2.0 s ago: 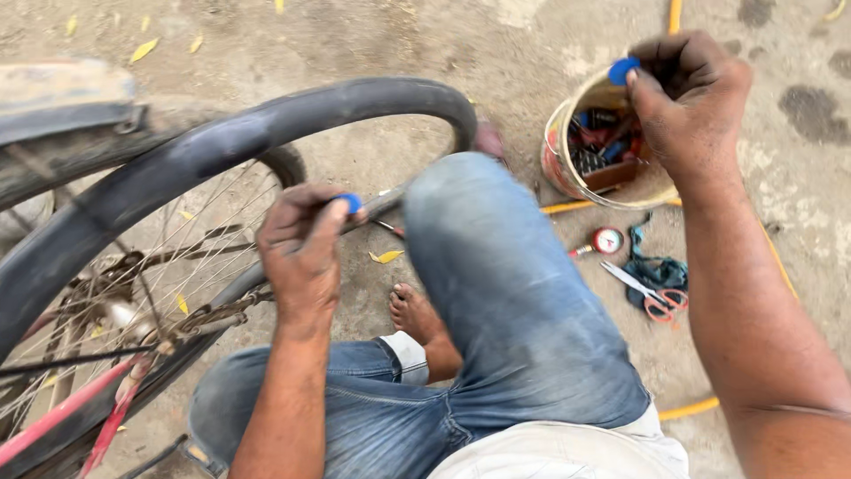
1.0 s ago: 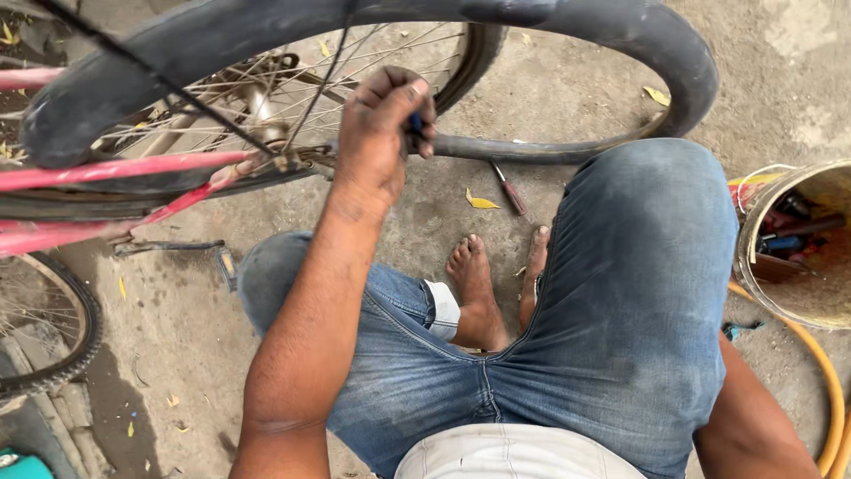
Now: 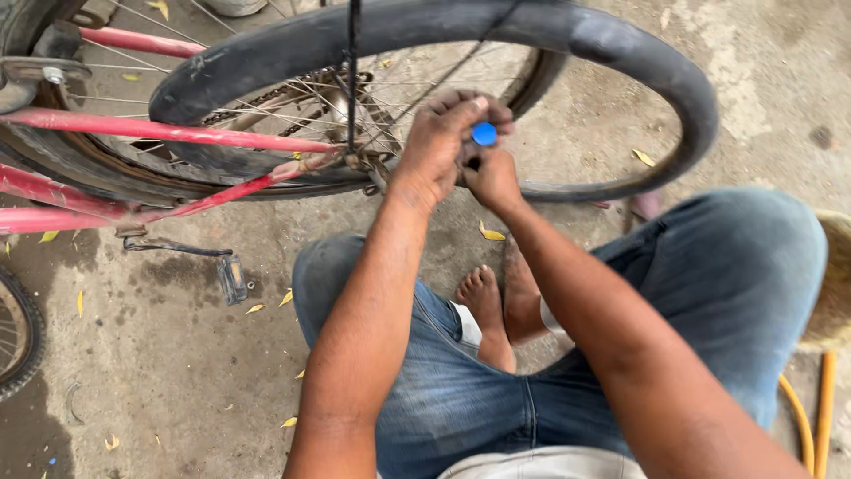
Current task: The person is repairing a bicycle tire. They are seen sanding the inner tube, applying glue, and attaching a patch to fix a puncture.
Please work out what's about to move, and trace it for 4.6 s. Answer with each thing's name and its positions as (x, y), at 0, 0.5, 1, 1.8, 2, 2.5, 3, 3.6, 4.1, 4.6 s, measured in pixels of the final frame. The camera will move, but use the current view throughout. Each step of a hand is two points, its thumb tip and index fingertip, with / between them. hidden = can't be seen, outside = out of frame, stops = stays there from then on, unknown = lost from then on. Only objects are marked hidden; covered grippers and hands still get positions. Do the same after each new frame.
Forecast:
black bicycle inner tube: (465, 20) (487, 55) (494, 56) (496, 58) (497, 56) (493, 56) (490, 55) (489, 54) (481, 82) (476, 82)
left hand: (479, 104)/(489, 106) (481, 93)/(503, 109) (484, 92)/(507, 107) (476, 88)/(504, 104) (482, 90)/(505, 115) (486, 94)/(503, 118) (459, 119)/(468, 133) (446, 174)/(448, 162) (447, 177)/(450, 157) (451, 180)/(451, 169)
right hand: (457, 165)/(460, 150) (461, 165)/(467, 150) (456, 168)/(465, 144) (455, 181)/(462, 154) (451, 178)/(463, 162) (458, 177)/(464, 162) (454, 165)/(458, 153) (449, 164)/(466, 167) stops

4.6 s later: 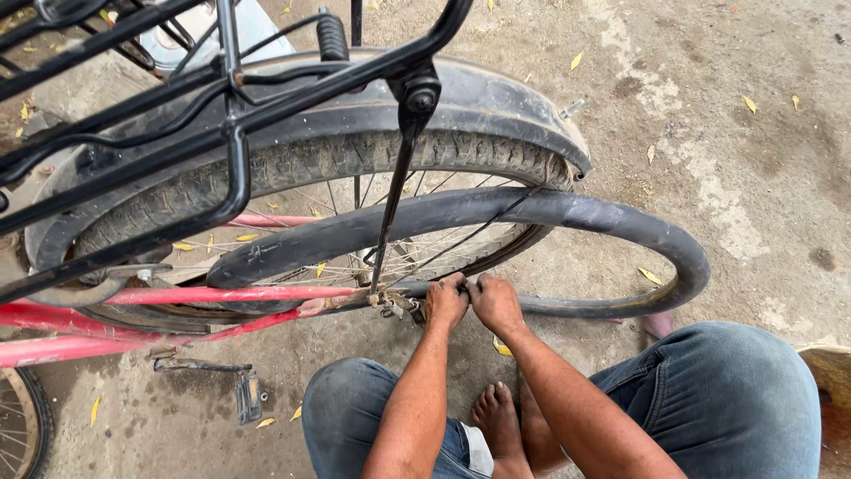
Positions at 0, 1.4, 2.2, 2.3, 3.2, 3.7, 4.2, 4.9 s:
right hand: (468, 281)/(481, 286) (471, 282)/(479, 277) (468, 280)/(477, 275) (468, 280)/(475, 277) (460, 284)/(466, 278) stops

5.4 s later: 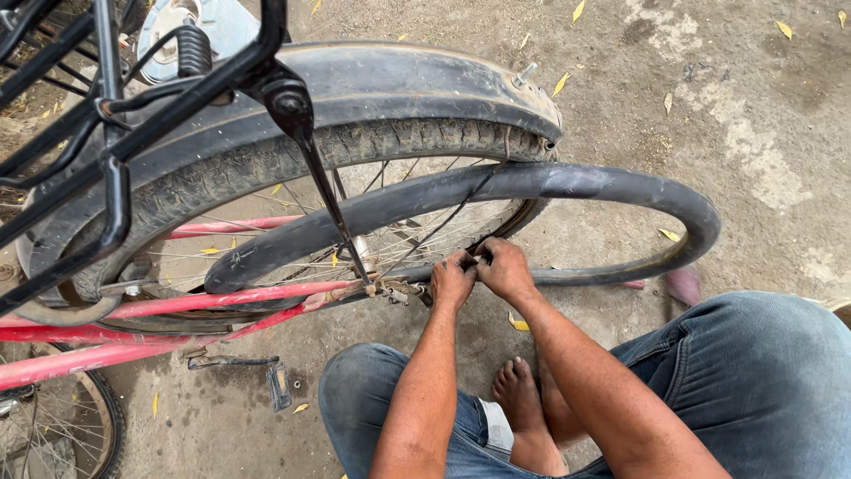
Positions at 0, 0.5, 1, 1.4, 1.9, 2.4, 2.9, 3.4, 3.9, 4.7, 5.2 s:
black bicycle inner tube: (479, 182) (473, 174) (460, 181) stops
round tire patch with silver label: hidden hidden hidden (543, 248) (544, 237) (542, 242) (536, 226) (540, 229) (540, 225) stops
left hand: (476, 265)/(473, 259) (488, 289)/(483, 286) (525, 260)/(539, 246) (542, 252)/(543, 228) (530, 237)/(532, 238) (539, 240)/(539, 241) (528, 232)/(532, 229) stops
right hand: (476, 254)/(476, 243) (497, 312)/(499, 304) (521, 254)/(522, 239) (569, 241)/(566, 236) (558, 228)/(553, 238) (550, 240)/(546, 231) (546, 238)/(551, 224) (548, 241)/(554, 233) (547, 238)/(552, 225) (544, 239)/(548, 228) (542, 243)/(547, 234)

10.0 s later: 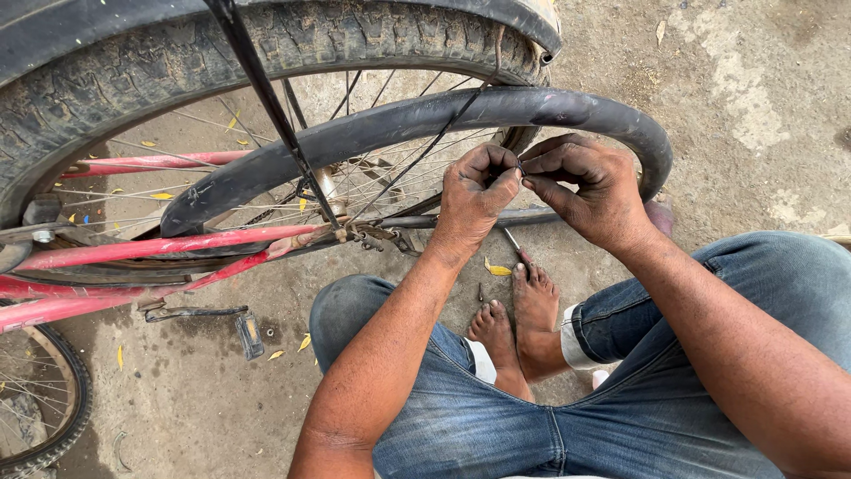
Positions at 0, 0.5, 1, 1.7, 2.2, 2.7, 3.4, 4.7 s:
black bicycle inner tube: (432, 113) (432, 113) (432, 113) (444, 112) (453, 113) (454, 116) (467, 123) (470, 124)
round tire patch with silver label: (521, 170) (529, 168) (542, 160) (587, 122) (568, 120) (559, 126) (543, 132) (531, 139)
blue patch backing film: hidden (527, 168) (523, 163) (549, 181) stops
left hand: (518, 176)/(518, 170) (523, 177)/(519, 172) (510, 174)/(503, 172) (519, 156)/(523, 123) (533, 161)/(535, 117) (552, 152)/(543, 126) (546, 136)/(545, 130) (536, 148)/(534, 145)
right hand: (530, 184)/(530, 169) (537, 177)/(536, 166) (560, 156)/(556, 158) (605, 133)/(612, 123) (579, 125)/(591, 81) (577, 127)/(580, 80) (586, 143)/(592, 123) (815, 121)/(809, 111)

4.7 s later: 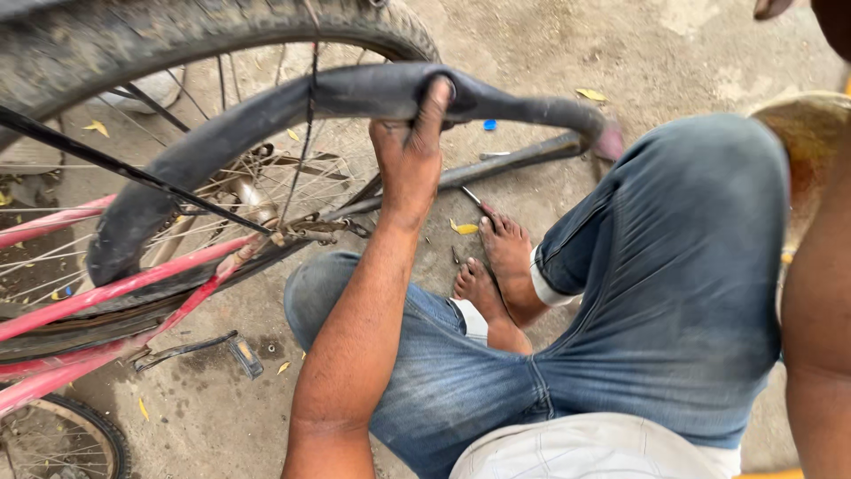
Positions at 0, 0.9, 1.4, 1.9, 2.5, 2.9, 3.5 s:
black bicycle inner tube: (372, 90) (356, 94) (355, 112) (369, 112) (378, 110) (371, 120) (360, 127)
round tire patch with silver label: (440, 88) (426, 82) (416, 119) (458, 114) (457, 137) (440, 162) (451, 173)
flat wooden block: (602, 168) (640, 118) (640, 125) (638, 112) (638, 4) (475, 143) (488, 131)
left hand: (446, 96)/(447, 93) (429, 80)/(433, 78) (425, 127)/(415, 118) (464, 124)/(463, 113) (455, 142)/(465, 134) (441, 162)/(449, 162) (489, 204)/(417, 143)
right hand: outside (632, 159)/(651, 136) (763, 168)/(787, 155) (619, 156)/(635, 134) outside (475, 79)/(513, 92) (494, 48)/(521, 77)

